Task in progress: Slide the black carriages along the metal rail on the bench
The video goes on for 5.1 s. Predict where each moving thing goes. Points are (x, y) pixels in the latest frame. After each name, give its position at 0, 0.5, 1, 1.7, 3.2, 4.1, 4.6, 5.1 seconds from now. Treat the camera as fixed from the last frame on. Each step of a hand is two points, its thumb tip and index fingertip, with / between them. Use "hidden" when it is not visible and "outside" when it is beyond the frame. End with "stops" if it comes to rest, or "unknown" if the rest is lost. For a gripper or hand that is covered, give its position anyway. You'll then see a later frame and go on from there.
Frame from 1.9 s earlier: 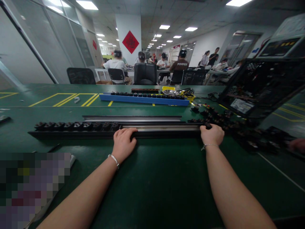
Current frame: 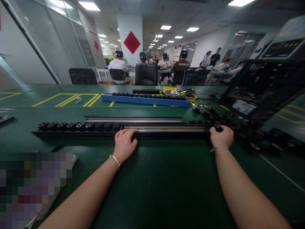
black carriage block: (219, 129) (222, 129) (241, 136) (236, 132) hidden hidden hidden hidden
black carriage block: (116, 127) (116, 127) (116, 127) (116, 126) (120, 126) (124, 126) (129, 125) (131, 126)
left hand: (134, 139)/(138, 132) (134, 139)/(138, 132) (134, 139)/(138, 132) (120, 129)/(114, 123) (122, 128)/(118, 127) (125, 128)/(121, 127) (128, 129)/(125, 129) (128, 131)/(127, 129)
right hand: (214, 128)/(218, 127) (216, 128)/(219, 127) (230, 136)/(238, 136) (226, 133)/(239, 132) (189, 128)/(189, 131) (189, 128)/(189, 131) (188, 128)/(188, 131) (187, 128)/(187, 132)

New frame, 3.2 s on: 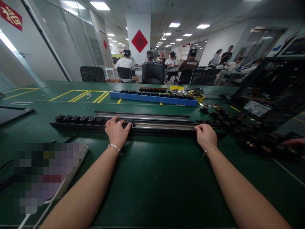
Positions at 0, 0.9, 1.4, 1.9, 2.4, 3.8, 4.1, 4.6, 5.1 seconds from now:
black carriage block: (128, 122) (132, 122) (136, 121) (138, 122) (141, 122) (150, 123) (151, 123) stops
left hand: (129, 124)/(125, 123) (133, 124)/(128, 122) (135, 125)/(132, 125) (136, 126)/(134, 125) (139, 129)/(137, 125) (144, 135)/(146, 127) (145, 136)/(147, 127) stops
right hand: (196, 127)/(196, 130) (196, 127)/(196, 130) (195, 127)/(194, 130) (194, 127)/(193, 131) (194, 127)/(193, 130) (173, 127)/(171, 125) (166, 126)/(165, 123) (150, 125)/(152, 120) (151, 125)/(153, 122)

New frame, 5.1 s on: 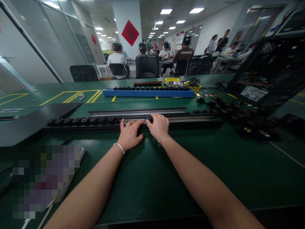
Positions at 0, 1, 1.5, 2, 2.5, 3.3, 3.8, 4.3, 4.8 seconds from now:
black carriage block: (149, 118) (152, 118) (155, 118) (157, 118) (159, 118) (163, 117) (166, 117) (168, 117) (170, 118)
right hand: (147, 120)/(149, 117) (151, 120)/(153, 118) (154, 120)/(155, 118) (156, 119)/(157, 118) (158, 119)/(160, 118) (161, 119)/(163, 117) (165, 119)/(166, 117) (166, 120)/(168, 117) (167, 119)/(169, 116)

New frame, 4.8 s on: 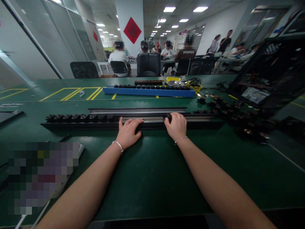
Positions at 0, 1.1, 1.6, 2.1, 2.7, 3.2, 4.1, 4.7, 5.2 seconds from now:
black carriage block: (169, 117) (177, 117) (179, 117) (181, 117) (181, 117) (183, 117) (188, 117) (191, 117) (194, 116)
right hand: (167, 118)/(169, 116) (174, 118)/(176, 116) (176, 118)/(177, 116) (178, 118)/(179, 116) (178, 118)/(179, 116) (179, 117)/(182, 117) (185, 117)/(188, 117) (188, 117)/(192, 117) (190, 117)/(194, 117)

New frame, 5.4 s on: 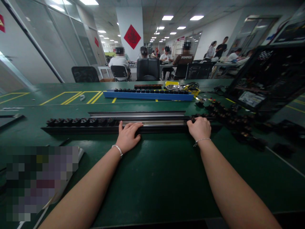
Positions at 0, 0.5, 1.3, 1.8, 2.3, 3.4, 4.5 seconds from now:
black carriage block: (193, 120) (195, 119) (198, 120) (200, 120) (204, 120) (210, 120) (216, 121)
right hand: (190, 121)/(194, 120) (192, 121)/(196, 120) (195, 121)/(198, 121) (197, 121)/(202, 120) (200, 121)/(205, 121) (206, 121)/(211, 120) (212, 122)/(216, 121)

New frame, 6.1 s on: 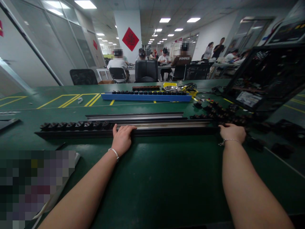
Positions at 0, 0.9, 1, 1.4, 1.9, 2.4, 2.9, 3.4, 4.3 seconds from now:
black carriage block: (107, 125) (107, 125) (106, 125) (106, 125) (110, 124) (112, 124) (115, 124) (117, 124) (122, 123)
left hand: (128, 134)/(136, 129) (111, 126)/(104, 122) (110, 126)/(103, 123) (109, 126)/(104, 123) (113, 126)/(108, 122) (115, 126)/(110, 123) (116, 126)/(111, 123) (119, 126)/(113, 123) (122, 126)/(118, 124)
right hand: (219, 126)/(224, 125) (187, 120)/(184, 119) (179, 123)/(176, 123) (178, 124)/(176, 128) stops

